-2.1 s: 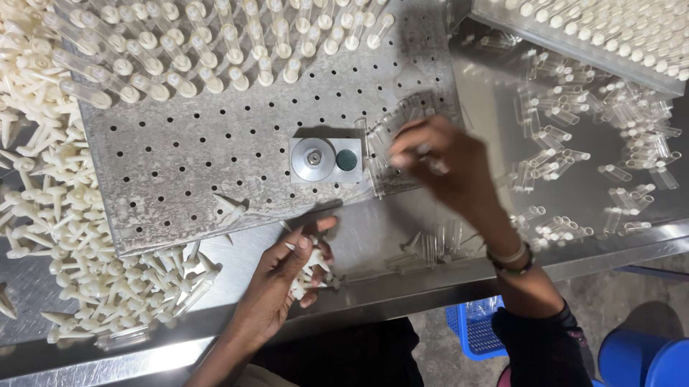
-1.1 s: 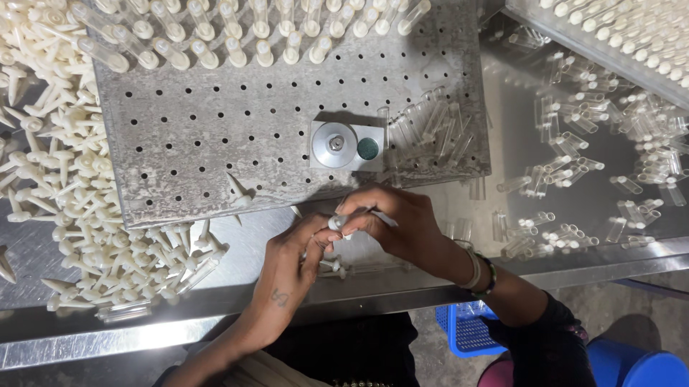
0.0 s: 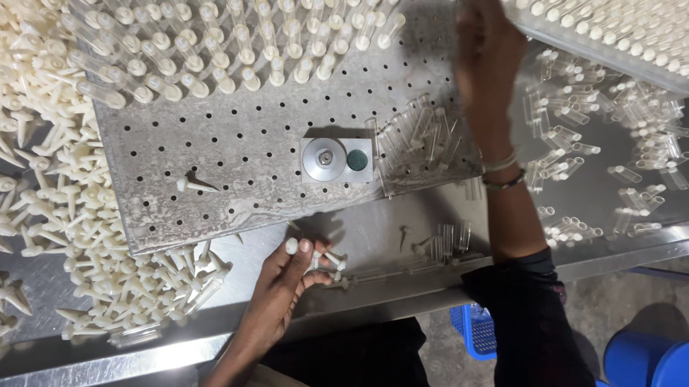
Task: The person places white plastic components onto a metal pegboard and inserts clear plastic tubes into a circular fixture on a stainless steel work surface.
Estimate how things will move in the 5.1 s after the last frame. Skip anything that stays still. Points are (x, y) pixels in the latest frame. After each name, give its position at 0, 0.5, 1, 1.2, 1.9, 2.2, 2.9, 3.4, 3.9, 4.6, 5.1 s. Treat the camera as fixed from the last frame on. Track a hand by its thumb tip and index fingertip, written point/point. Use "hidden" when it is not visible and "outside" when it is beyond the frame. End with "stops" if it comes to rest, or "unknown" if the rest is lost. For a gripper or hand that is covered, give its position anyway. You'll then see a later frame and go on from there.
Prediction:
handful of white plastic nozzles: (309, 258) (306, 254) (299, 251) (310, 248) hidden hidden (308, 263) (318, 256) (304, 266) (297, 266) (309, 264)
clear plastic tube: hidden hidden (364, 161) (357, 169) (338, 230) (345, 232) (359, 60) stops
white plastic nozzle: hidden hidden (316, 231) (325, 232) (327, 233) (331, 237) (349, 71) stops
clear plastic tube: hidden hidden hidden hidden hidden hidden hidden hidden (362, 167) (324, 240) (379, 176)
white plastic nozzle: hidden hidden hidden hidden hidden hidden hidden hidden (317, 248) (311, 240) (357, 173)
left hand: (310, 248)/(325, 248) (320, 246)/(322, 232) (319, 240)/(318, 221) (323, 245)/(324, 235) (310, 252)/(323, 235) (317, 253)/(327, 243) (325, 259)/(335, 258) (329, 258)/(341, 246) (319, 247)/(334, 250) (307, 242)/(319, 239) (314, 245)/(328, 231)
right hand: (457, 30)/(453, 28) (479, 55)/(482, 37) (374, 178)/(374, 165) (364, 182)/(357, 161) (347, 232)/(337, 222) (348, 230)/(339, 221) (377, 65)/(371, 44) (481, 112)/(479, 99) (377, 175)/(377, 162) (344, 246)/(335, 240) (384, 174)/(384, 168)

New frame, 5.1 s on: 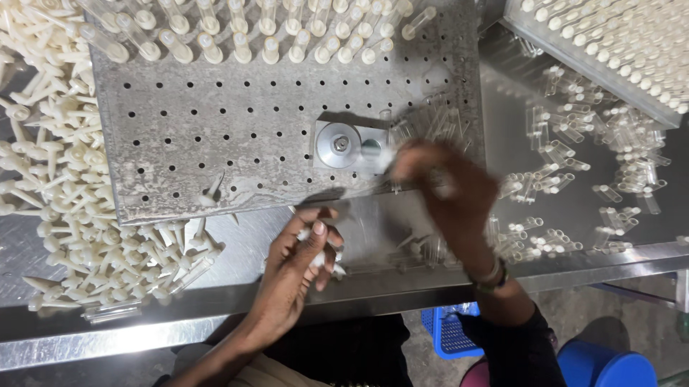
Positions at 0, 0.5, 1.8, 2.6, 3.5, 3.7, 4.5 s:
handful of white plastic nozzles: (313, 248) (307, 242) (308, 238) (312, 246) (298, 242) (302, 241) (283, 235)
clear plastic tube: (404, 163) (403, 46) (411, 50) stops
white plastic nozzle: (381, 158) (393, 56) (399, 58) stops
clear plastic tube: hidden hidden (548, 100) (379, 154) (348, 222) (360, 217) (436, 52)
white plastic nozzle: hidden hidden hidden (334, 236) (326, 227) (331, 226) (421, 59)
left hand: (321, 230)/(334, 217) (336, 244)/(334, 227) (328, 240)/(330, 228) (343, 244)/(330, 227) (323, 236)/(321, 231) (332, 234)/(328, 226) (302, 227)/(307, 218)
right hand: (400, 163)/(401, 157) (398, 54)/(404, 37) (536, 106)/(546, 98) (373, 169)/(377, 148) (346, 223)/(344, 214) (359, 213)/(358, 204) (467, 68)/(470, 40)

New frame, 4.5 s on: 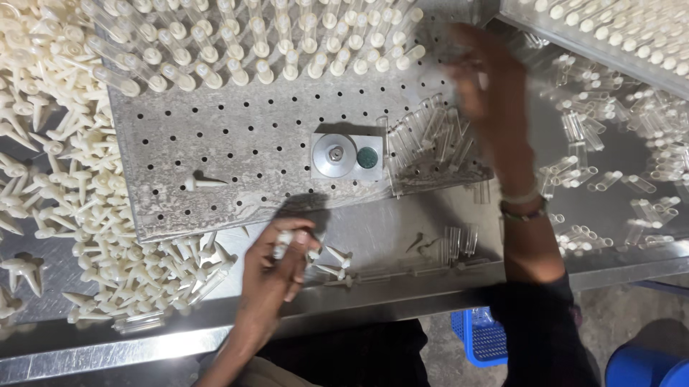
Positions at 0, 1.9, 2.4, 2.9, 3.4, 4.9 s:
handful of white plastic nozzles: hidden hidden (262, 248) (301, 258) (300, 260) (217, 240)
clear plastic tube: hidden hidden hidden (391, 173) (392, 194) (322, 131)
white plastic nozzle: hidden hidden hidden (324, 233) (334, 232) (296, 131)
right hand: (456, 72)/(455, 45) (460, 131)/(456, 111) (454, 133)/(456, 102) (394, 180)/(393, 166) (370, 203)/(372, 186) (321, 133)/(312, 124)

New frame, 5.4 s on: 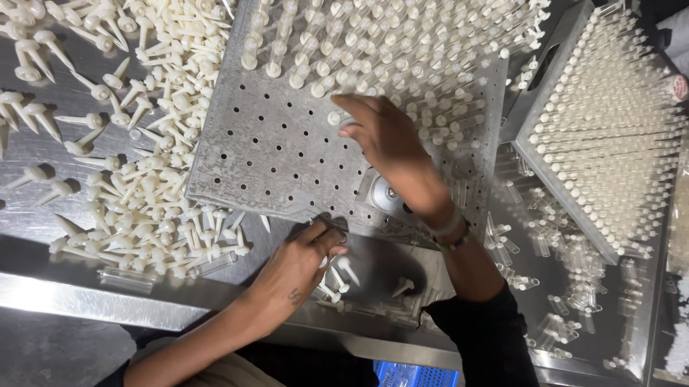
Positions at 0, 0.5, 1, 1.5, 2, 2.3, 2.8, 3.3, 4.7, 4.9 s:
round metal lid: (385, 193) (393, 193) (400, 193) (394, 191) stops
handful of white plastic nozzles: (289, 241) (319, 264) (311, 263) (314, 257) (316, 269) (316, 268) (309, 265) (315, 268) stops
clear plastic tube: hidden hidden hidden hidden (475, 211) (424, 207) (365, 249) (365, 249) (321, 104) (321, 104)
white plastic nozzle: hidden hidden hidden (325, 244) (338, 255) (343, 255) (343, 250) (346, 253) (316, 112) (316, 112)
clear plastic tube: hidden hidden hidden hidden hidden hidden hidden hidden (454, 211) (424, 207)
left hand: (315, 258)/(338, 236) (331, 266)/(344, 247) (342, 262)/(341, 258) (338, 256)/(345, 246) (347, 266)/(354, 256) (346, 268)/(342, 255) (338, 264)/(344, 256) (335, 266)/(345, 245) (346, 260)/(346, 232) (347, 265)/(343, 253)
right hand: (350, 126)/(342, 105) (407, 208)/(404, 191) (429, 197)/(411, 187) (460, 195)/(448, 181) (463, 202)/(470, 191) (422, 220)/(426, 208) (377, 251)/(375, 244) (379, 245)/(364, 244) (453, 209)/(459, 198) (422, 217)/(428, 204)

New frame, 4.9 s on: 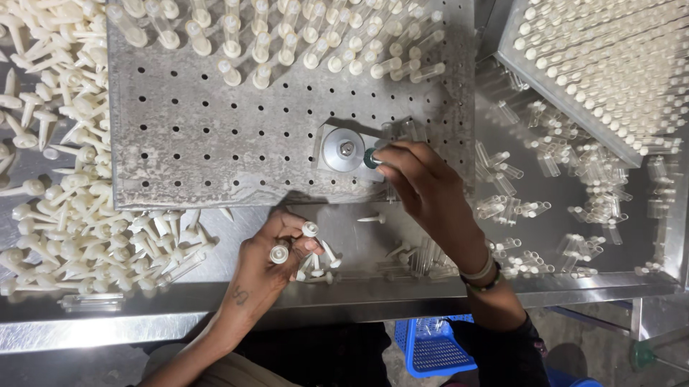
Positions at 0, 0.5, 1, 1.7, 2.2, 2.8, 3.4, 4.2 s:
handful of white plastic nozzles: (279, 254) (274, 251) (264, 250) (269, 239) (296, 233) (311, 236) (298, 229) hidden
clear plastic tube: (380, 160) (320, 220) (279, 138) (198, 65) (198, 65) (198, 65) (198, 65) hidden
white plastic nozzle: (309, 229) (306, 225) (254, 139) (203, 75) (203, 75) (203, 75) (203, 75) hidden
clear plastic tube: hidden hidden hidden hidden (431, 119) (380, 164) (319, 223) (201, 58)
left hand: (314, 240)/(309, 228) (306, 235)/(310, 233) (291, 225)/(297, 217) (274, 231)/(296, 228) (300, 240)/(311, 225) (305, 247)/(317, 241) (276, 252)/(295, 233) (57, 146)/(20, 138)
right hand: (380, 172)/(382, 157) (330, 227)/(321, 216) (270, 142)/(266, 129) (389, 94)/(380, 88) (423, 132)/(432, 121) (378, 174)/(381, 157) (315, 220)/(307, 217) (248, 99)/(226, 57)

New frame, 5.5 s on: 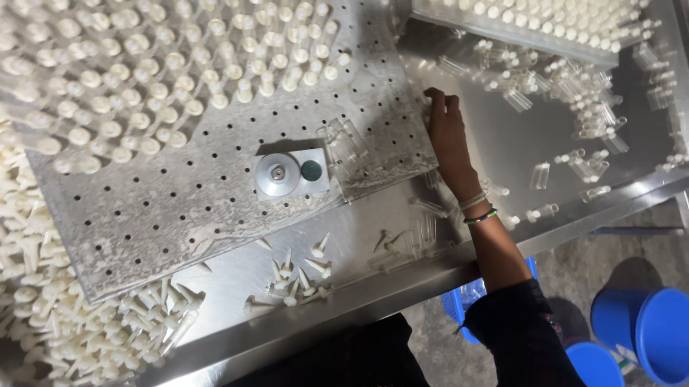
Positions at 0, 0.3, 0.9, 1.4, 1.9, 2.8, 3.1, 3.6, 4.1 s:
handful of white plastic nozzles: hidden hidden outside (179, 285) (247, 283) (250, 287) (256, 284) (255, 279) (231, 306)
clear plastic tube: hidden hidden (340, 106) (338, 156) (305, 184) (320, 178) (315, 186) (277, 254) (190, 183)
white plastic nozzle: hidden hidden hidden hidden (269, 258) (267, 263) (274, 259) (268, 260) (160, 194)
left hand: outside/(6, 238) outside outside (193, 278)/(201, 262) (255, 267)/(273, 268) (270, 275)/(273, 271) (265, 286)/(273, 268) (258, 294)/(270, 261) (230, 262)/(252, 258)
right hand: (429, 116)/(428, 91) (429, 107)/(436, 91) (331, 118)/(338, 87) (333, 160)/(337, 145) (309, 193)/(304, 179) (324, 189)/(321, 180) (311, 193)/(312, 179) (290, 253)/(280, 249) (178, 202)/(172, 187)

